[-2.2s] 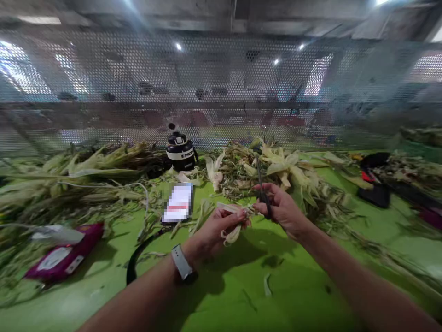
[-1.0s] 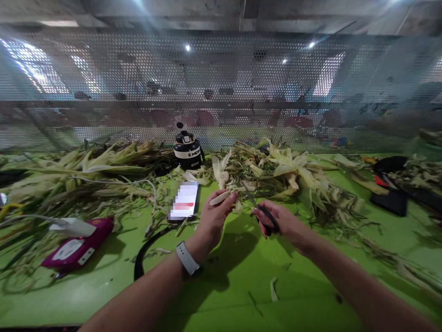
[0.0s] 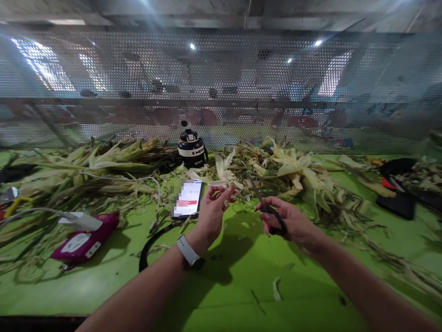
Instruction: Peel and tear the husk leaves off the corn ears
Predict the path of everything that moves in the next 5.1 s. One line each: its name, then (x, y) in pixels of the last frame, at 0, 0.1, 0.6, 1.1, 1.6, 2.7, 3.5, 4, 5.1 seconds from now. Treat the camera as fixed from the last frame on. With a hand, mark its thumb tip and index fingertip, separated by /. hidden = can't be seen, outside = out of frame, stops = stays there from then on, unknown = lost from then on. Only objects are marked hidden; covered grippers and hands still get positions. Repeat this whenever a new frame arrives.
black-handled scissors: (266, 208) (266, 208) (267, 206) (272, 197) (273, 200) (277, 196) (262, 210) stops
small pale husk strip: (220, 189) (222, 188) (232, 197) (251, 209) (261, 215) (258, 202) (241, 195) (245, 197) (246, 199)
left hand: (235, 189)/(226, 188) (238, 191)/(229, 187) (237, 195)/(241, 189) (250, 206)/(254, 192) (260, 216)/(260, 222) (253, 210)/(246, 200) (245, 196)/(239, 192) (248, 200)/(243, 195) (249, 201)/(245, 196)
right hand: (258, 215)/(257, 211) (258, 213)/(257, 211) (258, 211)/(259, 207) (261, 205)/(265, 197) (261, 213)/(264, 197) (265, 205)/(268, 194) (255, 213)/(253, 215) (253, 212)/(255, 214) (253, 210)/(256, 213)

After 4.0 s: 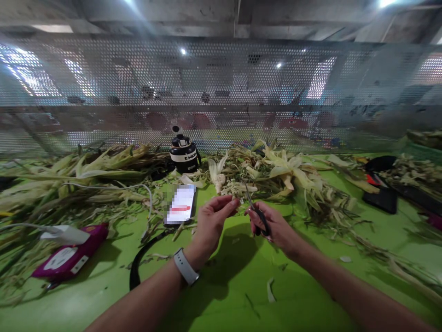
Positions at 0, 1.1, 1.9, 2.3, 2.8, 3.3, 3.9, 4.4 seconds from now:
black-handled scissors: (256, 212) (256, 211) (250, 218) (245, 232) stops
small pale husk strip: (237, 200) (238, 202) (231, 199) (254, 206) (255, 214) (255, 212) (265, 214) hidden
left hand: (240, 203)/(235, 198) (241, 204)/(237, 199) (234, 199)/(231, 195) (251, 216)/(249, 207) (255, 228)/(252, 216) (263, 256)/(266, 246) (269, 264)/(271, 258) (267, 265)/(272, 257)
right hand: (245, 215)/(248, 217) (245, 213)/(249, 216) (252, 234)/(249, 216) (254, 203)/(254, 208) (254, 204)/(258, 204) (251, 212)/(255, 210) (235, 164)/(232, 165) (211, 176)/(211, 179)

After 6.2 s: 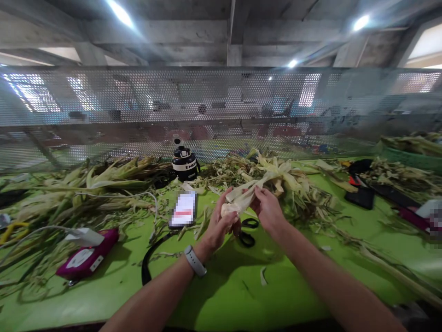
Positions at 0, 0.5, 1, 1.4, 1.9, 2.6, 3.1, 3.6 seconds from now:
corn ear stub with pale husk: (235, 203) (232, 204) (233, 204) (233, 202) (214, 199) (212, 195) (228, 206) (230, 208)
bunch of long pale husk leaves: hidden hidden hidden hidden (258, 239) (255, 190) stops
left hand: (236, 212)/(231, 190) (220, 201)/(225, 190) (228, 207)/(226, 190) (238, 204)/(233, 202) (218, 191)/(217, 201) (208, 192)/(212, 192) (224, 200)/(231, 207) (230, 204)/(237, 211)
right hand: (253, 185)/(256, 190) (248, 189)/(243, 194) (253, 185)/(248, 191) (254, 186)/(248, 192) (238, 217)/(234, 224) (238, 202)/(240, 207) (236, 200)/(240, 199) (246, 188)/(240, 193)

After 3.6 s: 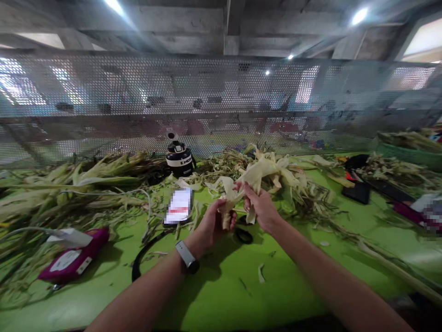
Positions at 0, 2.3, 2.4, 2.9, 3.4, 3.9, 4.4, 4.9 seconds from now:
corn ear stub with pale husk: (227, 205) (215, 186) (219, 190) stops
bunch of long pale husk leaves: (253, 189) (251, 204) (249, 204) (267, 192) (250, 199) (267, 197) (259, 203) (246, 194)
narrow pale husk leaf: hidden hidden hidden (233, 193) (229, 198) (240, 210) (233, 232) (233, 232)
left hand: (227, 200)/(234, 208) (222, 189)/(215, 182) (221, 189)/(219, 182) (231, 199)/(231, 199) (225, 193)/(222, 201) (236, 215)/(232, 217) (239, 211)/(223, 224) (240, 205)/(231, 208)
right hand: (244, 184)/(238, 190) (236, 193)/(234, 209) (237, 191)/(235, 204) (254, 180)/(256, 186) (235, 206)/(234, 204) (249, 201)/(249, 203) (252, 183)/(242, 183) (237, 198)/(237, 196)

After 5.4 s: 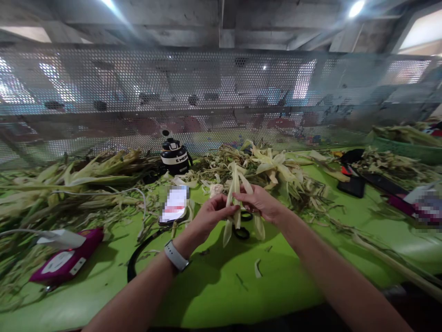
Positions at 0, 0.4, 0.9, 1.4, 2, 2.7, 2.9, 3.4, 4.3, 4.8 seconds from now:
bunch of long pale husk leaves: (242, 196) (251, 194) (242, 197) (242, 196) (236, 203) (265, 191) (248, 195) (241, 191) (245, 192) (240, 197)
left hand: (240, 209)/(233, 207) (204, 181)/(201, 187) (213, 183)/(215, 183) (212, 184)/(216, 192) (209, 183)/(207, 186) (214, 184)/(210, 179) (231, 197)/(230, 195) (238, 203)/(232, 208) (240, 208)/(234, 204) (241, 209)/(238, 208)
right hand: (232, 196)/(235, 195) (239, 185)/(245, 187) (234, 194)/(235, 195) (237, 192)/(239, 193) (233, 196)/(229, 192) (250, 178)/(252, 180) (242, 183)/(244, 183) (232, 192)/(238, 192) (235, 191)/(242, 195) (233, 196)/(240, 196)

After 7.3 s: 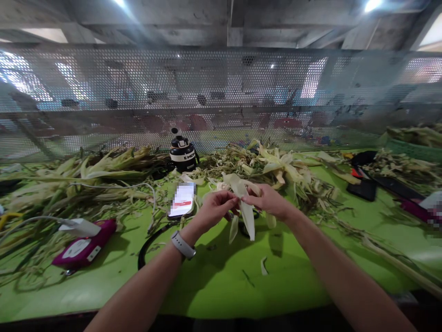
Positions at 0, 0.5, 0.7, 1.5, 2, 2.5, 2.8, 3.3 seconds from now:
bunch of long pale husk leaves: (244, 199) (240, 201) (241, 196) (265, 179) (248, 196) (250, 192) (249, 188) (252, 203)
narrow pale husk leaf: (234, 229) (234, 229) (234, 229) (235, 224) (238, 218) hidden hidden hidden
right hand: (242, 199)/(246, 202) (239, 202)/(243, 206) (239, 198)/(242, 201) (256, 179)/(267, 183) (241, 196)/(248, 196) (241, 191)/(246, 191) (244, 184)/(248, 187) (256, 171)/(240, 180)

